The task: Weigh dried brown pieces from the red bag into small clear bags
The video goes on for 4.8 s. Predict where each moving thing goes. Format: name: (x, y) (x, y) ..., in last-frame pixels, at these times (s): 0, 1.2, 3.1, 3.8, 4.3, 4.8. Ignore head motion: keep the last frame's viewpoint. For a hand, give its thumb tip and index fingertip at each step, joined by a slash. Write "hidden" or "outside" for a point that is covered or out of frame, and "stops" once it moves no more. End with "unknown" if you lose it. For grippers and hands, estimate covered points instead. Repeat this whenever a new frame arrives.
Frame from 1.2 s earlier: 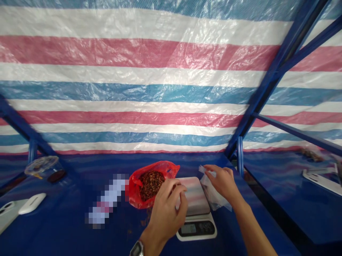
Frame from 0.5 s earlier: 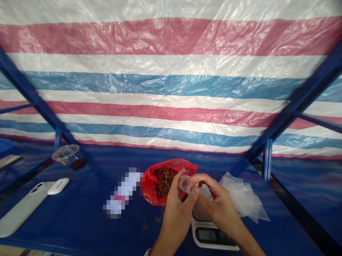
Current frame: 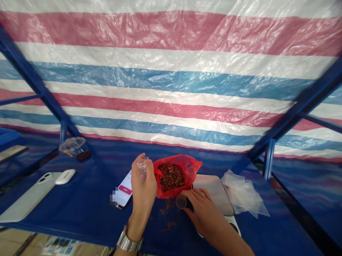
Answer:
small clear zip bag: (143, 167) (152, 169) hidden (166, 175) (165, 174) (161, 179)
small clear scoop cup: (182, 202) (177, 176) (176, 181) (173, 170) (180, 165) (175, 178)
left hand: (150, 159)/(145, 154) (158, 166)/(152, 159) unknown
right hand: (187, 209)/(178, 198) (178, 177)/(170, 171) (180, 183)/(170, 177) (181, 172)/(173, 166) (184, 169)/(175, 163) (183, 182)/(172, 179)

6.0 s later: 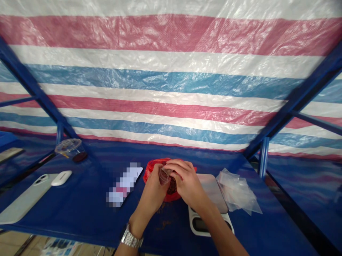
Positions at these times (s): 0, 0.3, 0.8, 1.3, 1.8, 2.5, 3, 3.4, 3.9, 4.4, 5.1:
small clear zip bag: (163, 177) (163, 176) (153, 172) (152, 178) (156, 175) (161, 176) (153, 175) (177, 181) (181, 179) (181, 179) (203, 193)
small clear scoop cup: (168, 173) (167, 171) (174, 164) (168, 178) (170, 167) (166, 172) (171, 174) hidden hidden hidden hidden
left hand: (170, 177)/(168, 169) (169, 177)/(168, 168) (160, 171)/(156, 168) (156, 176)/(154, 174) (162, 172)/(159, 170) (166, 177)/(165, 171) (161, 171)/(152, 162) (183, 185)/(173, 166) (186, 180)/(176, 166) (186, 179)/(178, 167) (203, 185)/(189, 168)
right hand: (174, 171)/(162, 169) (174, 173)/(162, 170) (179, 168)/(169, 164) (172, 180)/(163, 175) (175, 172)/(170, 165) (172, 173)/(163, 170) (168, 177)/(163, 169) (185, 174)/(182, 174) (228, 221)/(213, 186) (232, 224)/(215, 189) (217, 200)/(212, 182)

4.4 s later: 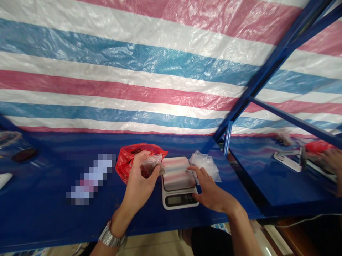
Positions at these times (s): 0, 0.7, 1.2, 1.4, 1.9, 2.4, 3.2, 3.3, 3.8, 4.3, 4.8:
small clear zip bag: (152, 165) (173, 174) (182, 172) (183, 172) (183, 172) (181, 171) (141, 156) (141, 157) (141, 161) (171, 156) (178, 171)
left hand: (157, 164)/(150, 153) (173, 167)/(161, 153) (167, 165)/(167, 158) (161, 164)/(163, 159) (155, 164)/(163, 163) (156, 165)/(165, 166) (128, 162)/(131, 158) (131, 164)/(131, 155) (131, 160)/(135, 155) (123, 156)/(127, 148) (126, 157)/(130, 149)
right hand: (198, 195)/(187, 169) (185, 178)/(182, 163) (197, 171)/(191, 166) (201, 166)/(193, 160) (200, 159)/(196, 153) (185, 167)/(184, 160) (147, 154)/(141, 151) (145, 154)/(140, 152) (145, 159)/(138, 156) (171, 157)/(169, 150) (184, 160)/(181, 151)

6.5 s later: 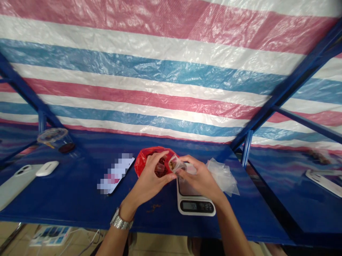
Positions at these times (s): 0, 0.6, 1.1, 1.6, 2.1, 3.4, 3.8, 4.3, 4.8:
small clear zip bag: (178, 166) (135, 160) (138, 158) (157, 161) (149, 157) (195, 179) (195, 179) (194, 176) (184, 166)
small clear scoop cup: (160, 168) (160, 167) (156, 161) (159, 159) (164, 153) hidden hidden hidden (155, 164)
left hand: (173, 171)/(169, 153) (139, 150)/(138, 151) (144, 155)/(142, 152) (160, 166)/(160, 154) (154, 159)/(152, 149) (165, 158)/(164, 154) (164, 158)/(164, 155) (162, 158)/(163, 156) (180, 165)/(177, 160)
right hand: (178, 168)/(176, 165) (162, 169)/(157, 164) (159, 164)/(156, 158) (168, 160)/(158, 155) (168, 157)/(163, 149) (200, 157)/(197, 154) (201, 159)/(197, 157) (192, 177)/(192, 169) (184, 167)/(186, 166)

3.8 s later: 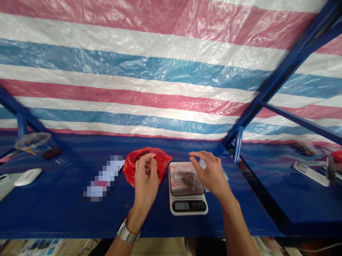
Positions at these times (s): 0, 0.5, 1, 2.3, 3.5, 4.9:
small clear zip bag: (186, 178) (185, 175) (174, 166) (169, 168) (169, 168) (179, 156)
left hand: (153, 159)/(154, 156) (152, 159)/(153, 156) (170, 165)/(168, 161) (167, 162)/(168, 161) (164, 162)/(169, 165) (150, 159)/(155, 156)
right hand: (191, 158)/(188, 156) (185, 177)/(184, 169) (175, 167)/(177, 166) (172, 161)/(170, 164) (171, 162)/(171, 166) (208, 159)/(206, 155)

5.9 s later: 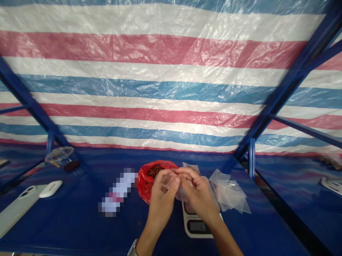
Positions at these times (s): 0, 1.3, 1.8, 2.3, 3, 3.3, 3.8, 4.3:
small clear zip bag: (176, 187) (147, 179) (143, 177) (150, 178) (160, 179) (162, 179) (161, 178) (148, 190)
left hand: (177, 176)/(174, 174) (150, 179)/(149, 177) (148, 178)/(148, 176) unknown
right hand: (179, 174)/(175, 172) (168, 181)/(163, 174) (165, 184)/(159, 178) (164, 185)/(157, 180) (171, 177)/(161, 170) (174, 177)/(160, 171) (175, 175)/(163, 168) (174, 185)/(162, 179)

